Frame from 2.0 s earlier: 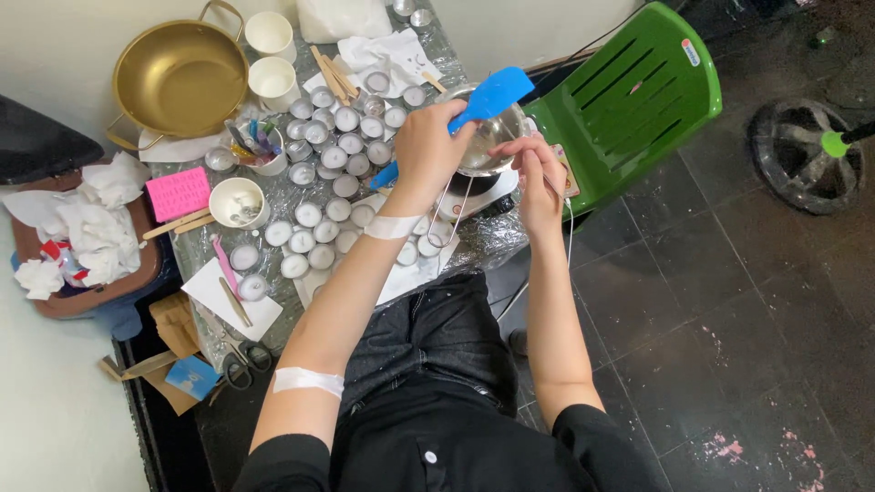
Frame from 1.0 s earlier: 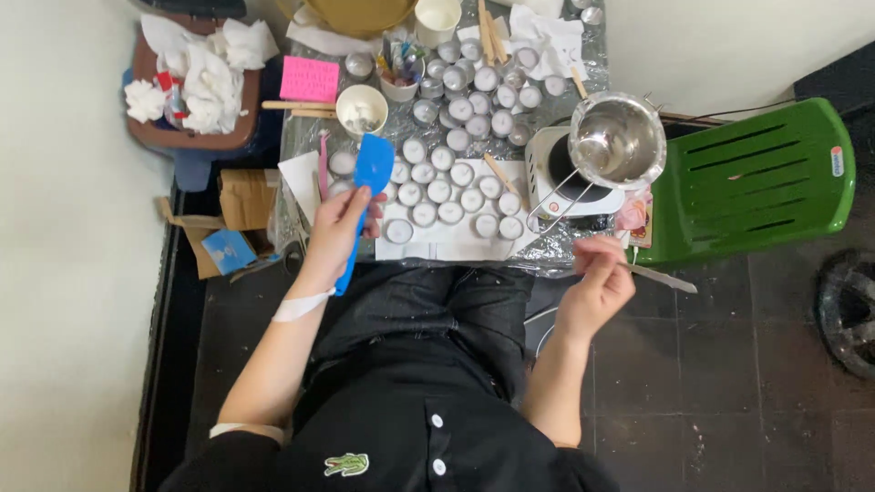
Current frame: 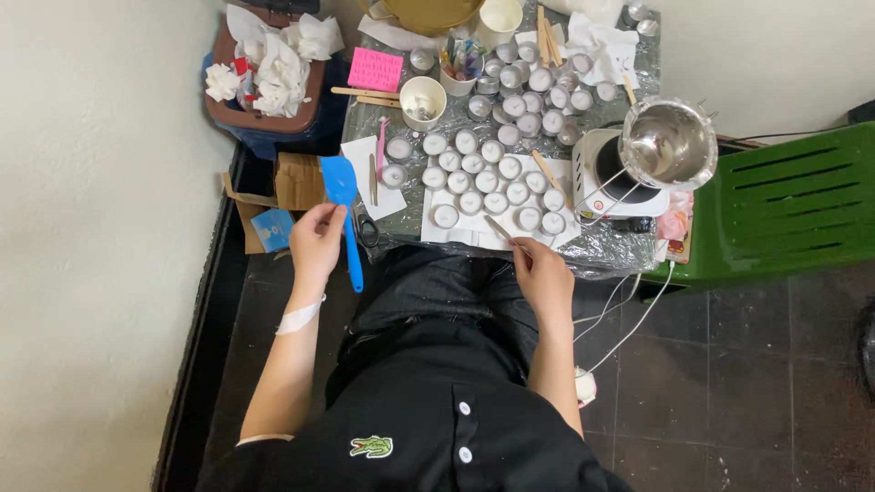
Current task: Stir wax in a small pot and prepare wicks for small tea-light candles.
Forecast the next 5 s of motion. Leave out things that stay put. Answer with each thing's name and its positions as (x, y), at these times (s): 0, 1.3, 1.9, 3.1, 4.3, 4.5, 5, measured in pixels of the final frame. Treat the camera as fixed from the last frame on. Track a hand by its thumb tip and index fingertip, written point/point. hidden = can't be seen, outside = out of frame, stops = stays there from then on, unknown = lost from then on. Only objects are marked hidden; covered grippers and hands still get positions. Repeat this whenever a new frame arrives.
blue silicone spatula: (347, 219) (368, 188) (374, 193) stops
pale lavender tea light: (392, 175) (392, 175) (395, 185) (427, 214) (466, 200) (478, 196) (489, 194)
left hand: (342, 208)/(339, 209) (383, 206)/(376, 191) (405, 200)/(384, 180) (432, 229)/(417, 206) (466, 218)/(456, 187) (475, 213)/(473, 183) (474, 212)/(482, 178)
right hand: (514, 249)/(512, 242) (529, 251)/(534, 245) (537, 252)/(539, 245) (529, 241)/(533, 239) (544, 248)/(570, 233) (538, 240)/(565, 222) (539, 230)/(567, 203)

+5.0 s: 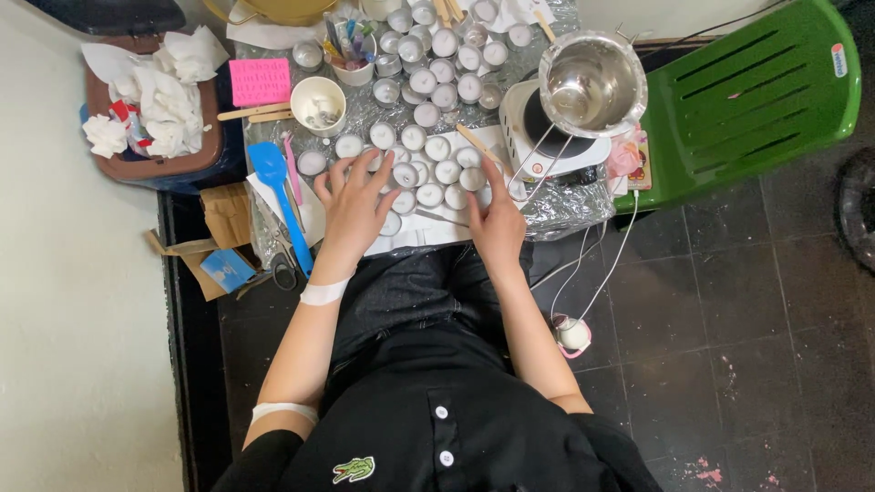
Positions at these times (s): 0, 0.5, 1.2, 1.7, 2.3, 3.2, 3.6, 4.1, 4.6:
left hand: (396, 196)/(392, 158) (392, 232)/(375, 199) (387, 222)/(365, 190) (383, 214)/(366, 186) (384, 212)/(372, 188) (375, 193)/(349, 172) (375, 203)/(345, 180) (375, 203)/(346, 179) (351, 207)/(341, 189)
right hand: (469, 195)/(489, 159) (465, 227)/(474, 213) (474, 220)/(477, 211) (485, 221)/(485, 217) (493, 208)/(492, 205) (490, 214)/(488, 209) (494, 225)/(490, 221) stops

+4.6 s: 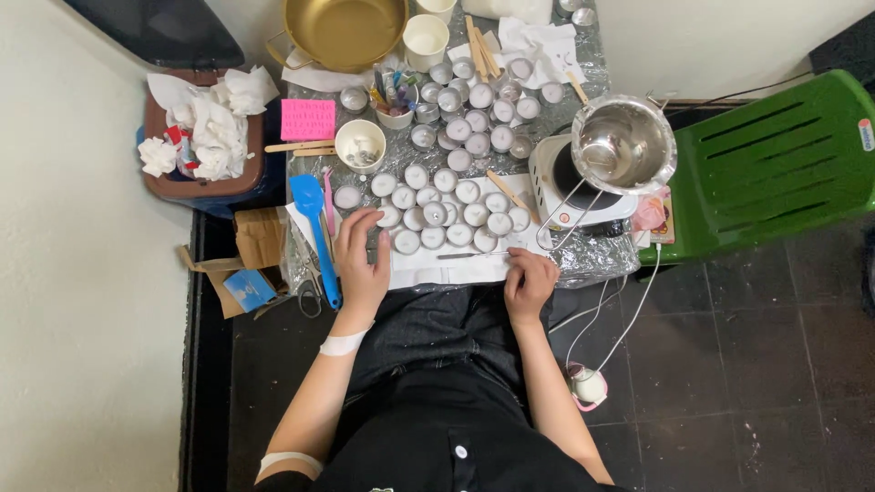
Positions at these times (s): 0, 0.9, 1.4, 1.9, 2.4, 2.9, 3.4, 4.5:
pale lavender tea light: (347, 197) (347, 197) (347, 197) (344, 196) (355, 200) (444, 222) (457, 241) (463, 252)
left hand: (386, 233)/(379, 215) (343, 223)/(330, 212) (345, 215)/(332, 212) (359, 207)/(333, 194) (364, 214)/(336, 181) (442, 243)/(429, 192) (458, 261)/(441, 206) (460, 272)/(460, 231)
right hand: (516, 263)/(512, 260) (516, 263)/(511, 259) (515, 263)/(510, 259) (514, 264)/(510, 261) (512, 266)/(510, 261) (454, 240)/(459, 207) (464, 261)/(465, 224) (470, 269)/(473, 235)

